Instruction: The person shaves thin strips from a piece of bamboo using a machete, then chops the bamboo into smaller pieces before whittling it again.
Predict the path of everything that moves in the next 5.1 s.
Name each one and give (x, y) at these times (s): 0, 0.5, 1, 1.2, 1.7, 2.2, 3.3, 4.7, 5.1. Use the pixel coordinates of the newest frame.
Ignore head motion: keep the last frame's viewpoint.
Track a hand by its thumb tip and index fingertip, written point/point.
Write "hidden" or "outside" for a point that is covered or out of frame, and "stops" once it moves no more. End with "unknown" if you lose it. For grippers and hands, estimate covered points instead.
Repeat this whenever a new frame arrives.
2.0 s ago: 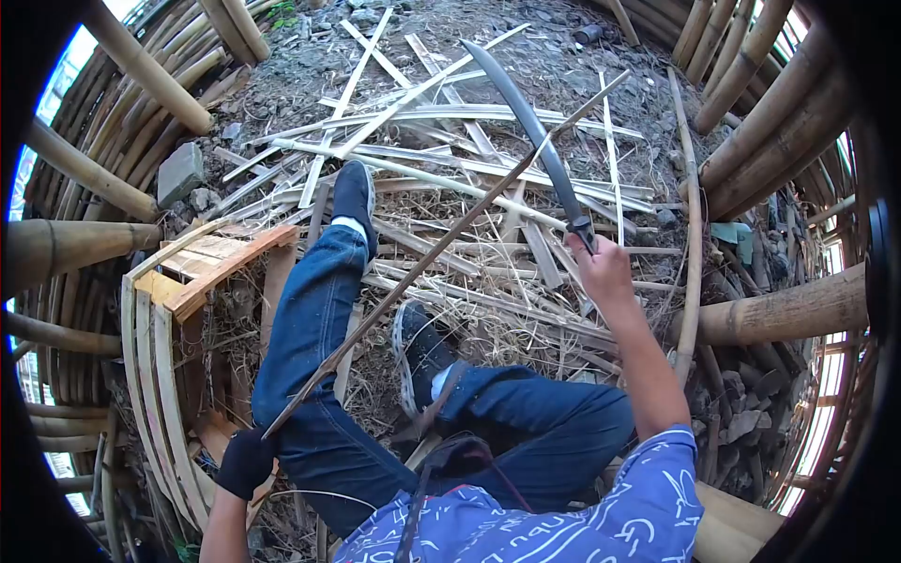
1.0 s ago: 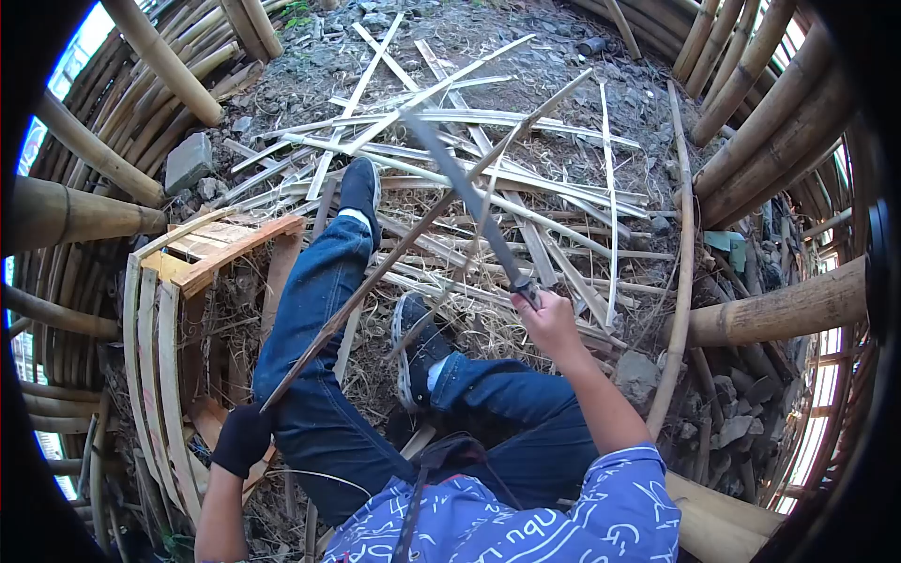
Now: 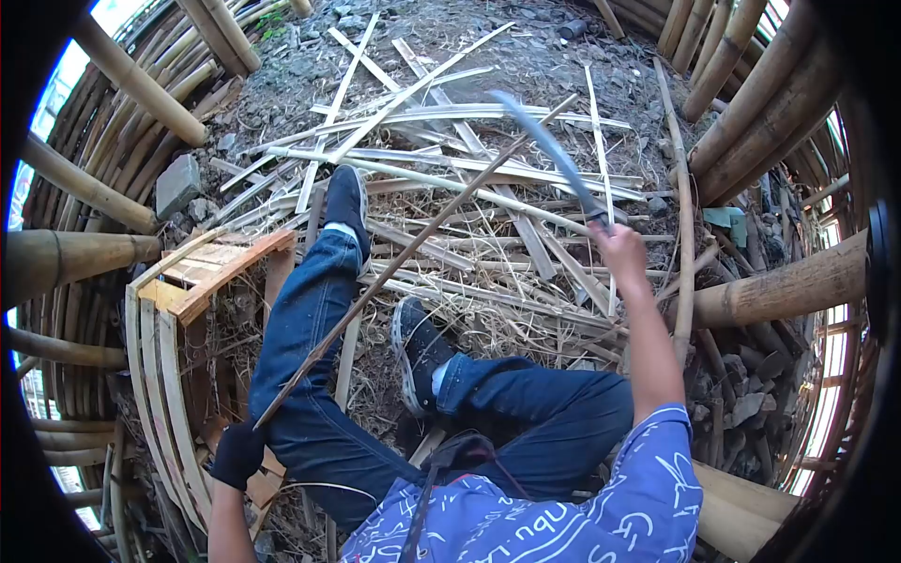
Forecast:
machete: (562, 160) (652, 142) (762, 130) (751, 92) (325, 298) (323, 308) (322, 280) (320, 294) (337, 245)
long brown bamboo strip: (411, 251) (340, 244) (353, 277) (365, 278) (369, 273) (364, 274) (346, 277) (346, 308) (356, 273)
left hand: (258, 425)/(258, 429) (272, 431)/(269, 435) (279, 424)/(280, 442) (288, 426)/(286, 438) (303, 427)/(304, 444) (310, 440)/(309, 434) (307, 442)/(307, 431) (294, 428)/(299, 441) (291, 428)/(293, 443)
right hand: (591, 219)/(607, 239) (678, 221)/(676, 248) (746, 160)/(733, 179) (726, 188)/(718, 195) (428, 359)/(432, 344) (426, 317)/(433, 308) (415, 315)/(423, 302) (411, 309)/(448, 297) (422, 288)/(454, 278)

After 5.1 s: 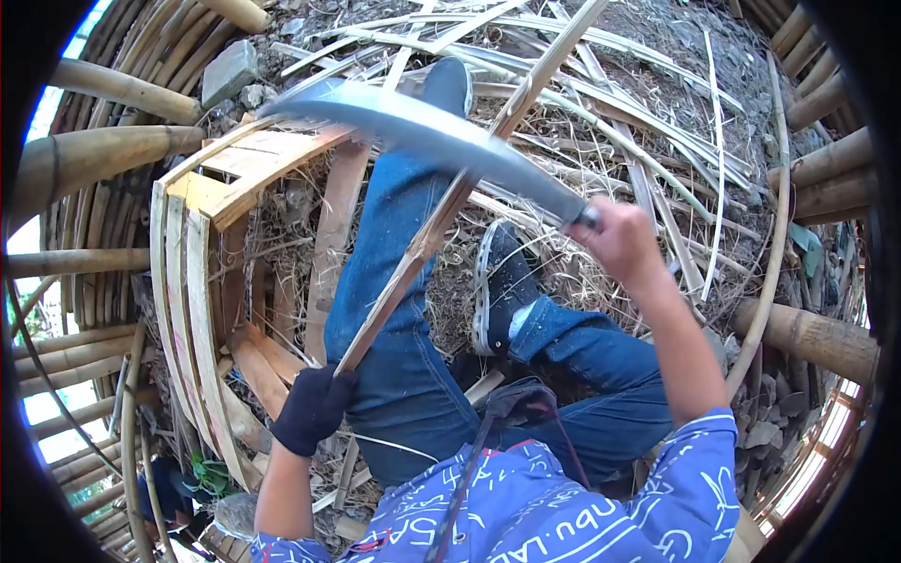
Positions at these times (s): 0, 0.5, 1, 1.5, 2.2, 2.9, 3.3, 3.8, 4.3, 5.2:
machete: (453, 144) (504, 86) (464, 106) (482, 135) (431, 286) (409, 264) (493, 140) (452, 229) (475, 203) (447, 212)
long brown bamboo strip: (465, 183) (485, 151) (478, 119) (496, 115) (510, 204) (509, 198) (511, 214) (518, 224) (513, 241) (505, 210)
left hand: (350, 372)/(347, 386) (347, 374)/(344, 387) (335, 374)/(333, 386) (340, 371)/(336, 379) (355, 432)/(350, 433) (362, 420)/(358, 424) (370, 428)/(365, 429) (370, 431)/(362, 437) (377, 427)/(367, 438) (368, 426)/(369, 429)
right hand: (562, 223)/(592, 219) (585, 196)/(612, 206) (586, 216)/(614, 215) (615, 204)/(646, 205) (548, 343)/(585, 330) (543, 308)/(580, 297) (580, 273)/(605, 279) (557, 298)/(601, 281) (552, 291)/(599, 278) (548, 302)/(591, 294)

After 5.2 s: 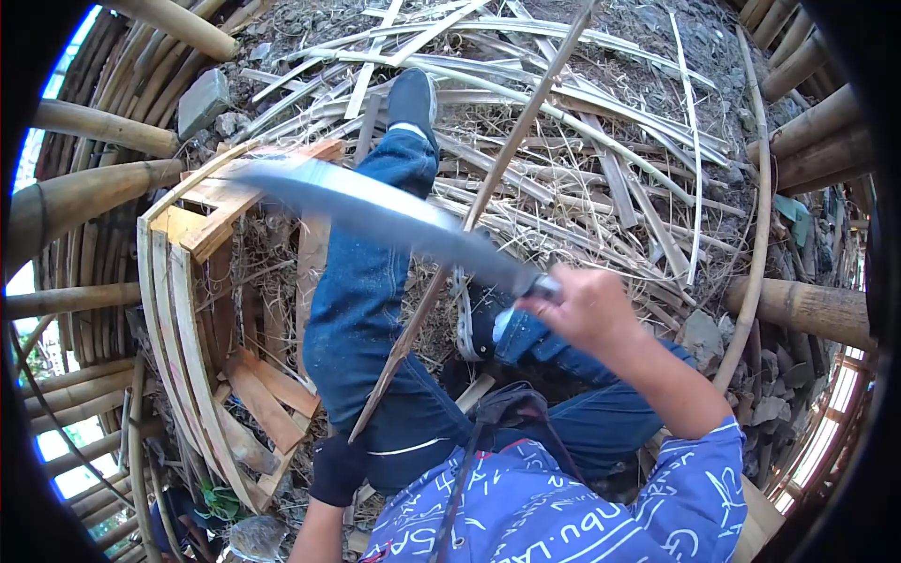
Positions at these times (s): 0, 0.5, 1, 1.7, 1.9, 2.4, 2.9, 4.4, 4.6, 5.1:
machete: (408, 225) (428, 170) (426, 227) (559, 101) (486, 139) (486, 150) (505, 163) (619, 157) (595, 152) (608, 190)
long brown bamboo strip: (474, 215) (482, 196) (488, 196) (499, 200) (491, 174) (508, 162) (511, 161) (485, 253) (492, 284) (464, 323)
left hand: (360, 439)/(361, 443) (358, 435)/(354, 437) (352, 430)/(344, 439) (347, 430)/(341, 435) (341, 428)/(339, 434) (344, 424)/(339, 430) (347, 392)/(341, 401) (356, 455)/(356, 446) (363, 461)/(358, 460) (336, 503)/(326, 491)
right hand: (516, 305)/(562, 291) (525, 283)/(565, 276) (543, 297)/(581, 284) (614, 195)/(641, 207) (589, 230)/(615, 237) (601, 232)/(627, 228) (619, 199)/(643, 203) (533, 282)/(533, 295) (494, 272)/(500, 280) (484, 289)/(497, 304)

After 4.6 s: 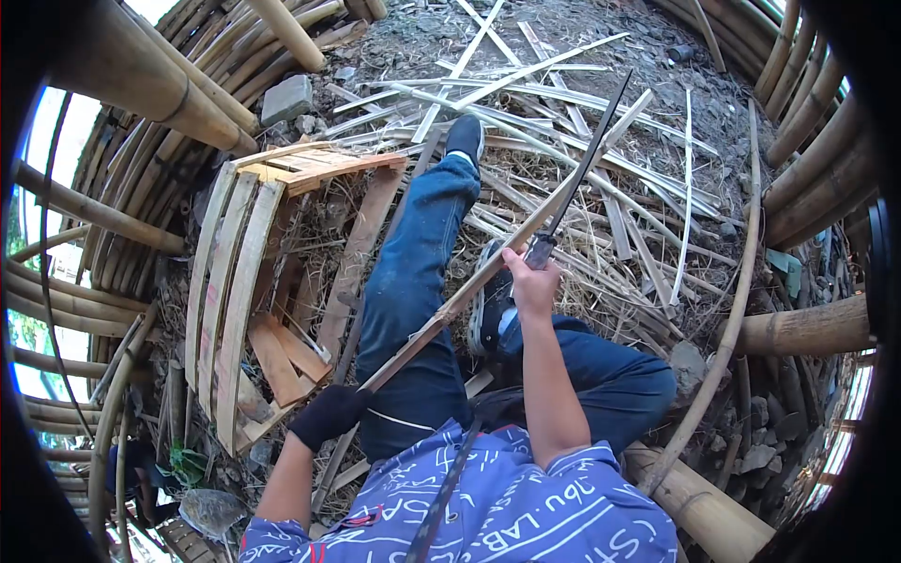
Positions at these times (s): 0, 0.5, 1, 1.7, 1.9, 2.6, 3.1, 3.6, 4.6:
machete: (584, 169) (590, 191) (600, 225) (583, 222) (600, 220) (544, 252) (502, 259) (435, 267) (522, 199)
long brown bamboo strip: (507, 253) (482, 282) (459, 316) (522, 266) (509, 279) (472, 312) (481, 293) (494, 284) (501, 270)
left hand: (368, 397)/(362, 402) (351, 376)/(348, 362) (551, 403)/(567, 385) (498, 416)/(514, 379) (369, 384)/(351, 354) (395, 387)/(384, 395) (395, 385)/(383, 396) (399, 380)/(384, 392) (394, 387)/(379, 399)
right hand: (510, 246)/(513, 253) (501, 257)/(508, 269) (516, 265)/(523, 273) (508, 276)/(511, 284) (509, 273)/(517, 282) (513, 348)/(519, 342) (515, 346)/(532, 340) (484, 338)/(508, 343) (541, 255)/(555, 273)

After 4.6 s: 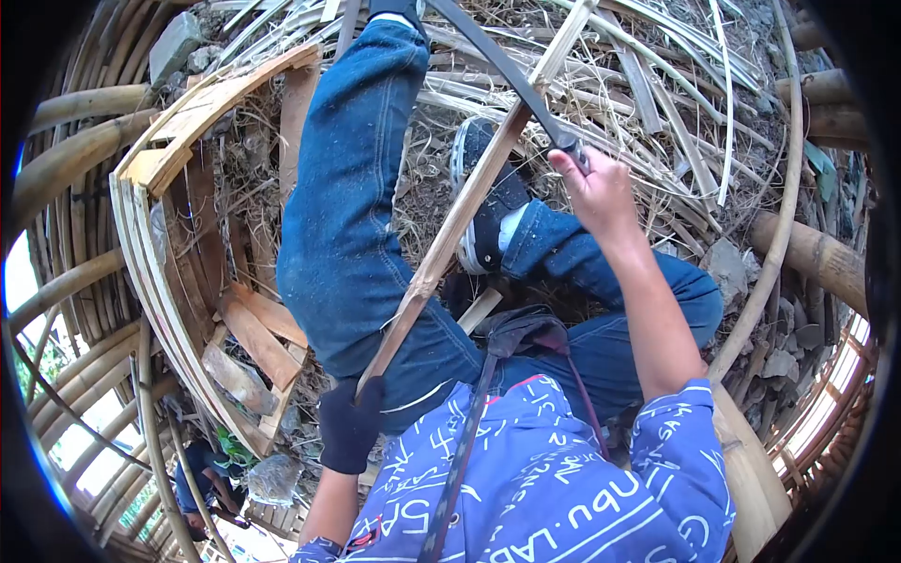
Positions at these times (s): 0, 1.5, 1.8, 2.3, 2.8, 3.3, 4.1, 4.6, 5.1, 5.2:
machete: (500, 63) (360, 197) (360, 195) outside (289, 187) (317, 227) outside (346, 80) outside outside
long brown bamboo strip: (486, 172) (435, 150) (438, 129) (449, 155) (444, 139) (435, 158) (452, 136) (425, 116) (444, 108) (446, 98)
left hand: (377, 379)/(366, 394) (365, 411)/(364, 416) (370, 402)/(371, 411) (370, 406)/(368, 409) (366, 394)/(365, 399) (375, 384)/(370, 391) (370, 383)/(364, 398) (370, 378)/(364, 389) (372, 379)/(365, 394) (375, 383)/(368, 396)
right hand: (548, 156)/(571, 173) (496, 270)/(547, 255) (506, 232)/(565, 205) (581, 63)/(614, 89) (454, 272)/(517, 248) (448, 242)/(512, 204) outside/(663, 10) (499, 181)/(550, 181) (551, 0)/(608, 15) outside/(602, 13)

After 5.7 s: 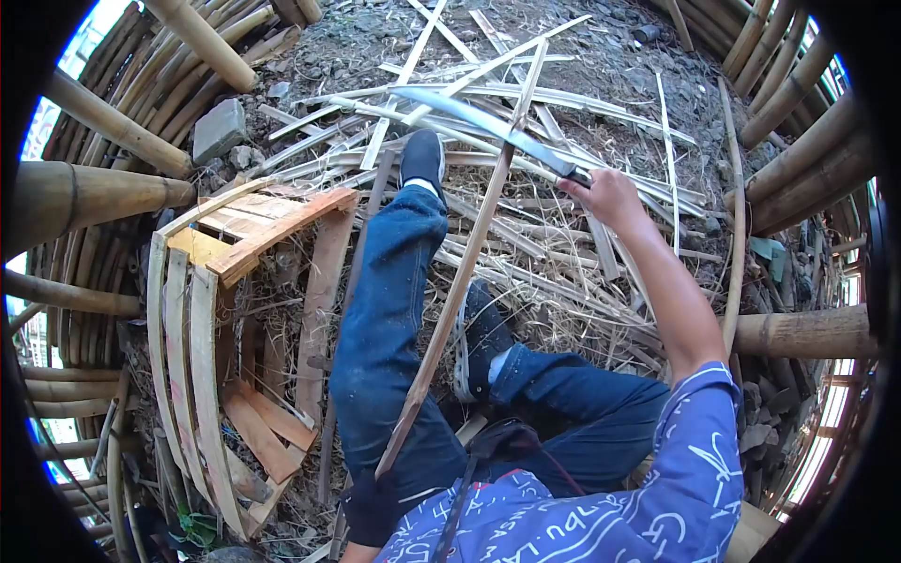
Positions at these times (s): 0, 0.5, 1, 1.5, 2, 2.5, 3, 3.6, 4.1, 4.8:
machete: (501, 129) (466, 147) (476, 137) (591, 111) (596, 208) (582, 288) (375, 319) (354, 355) (421, 237) (384, 241)
long brown bamboo strip: (469, 263) (463, 252) (468, 232) (475, 270) (440, 240) (444, 305) (465, 306) (458, 309) (464, 314) (453, 292)
left hand: (389, 472)/(378, 483) (387, 473)/(374, 482) (384, 468)/(371, 477) (380, 466)/(368, 475) (379, 471)/(372, 475) (387, 476)/(383, 477) (440, 503)/(396, 474) (396, 465)/(388, 465) (395, 462)/(388, 463) (387, 458)/(378, 464)
right hand: (554, 188)/(591, 201) (533, 205)/(569, 211) (554, 206)/(579, 218) (602, 158)/(617, 184) (599, 281)/(589, 315) (578, 384)/(565, 406) (469, 416)/(510, 410) (454, 398)/(497, 375) (507, 308)/(549, 301) (486, 308)/(537, 287)

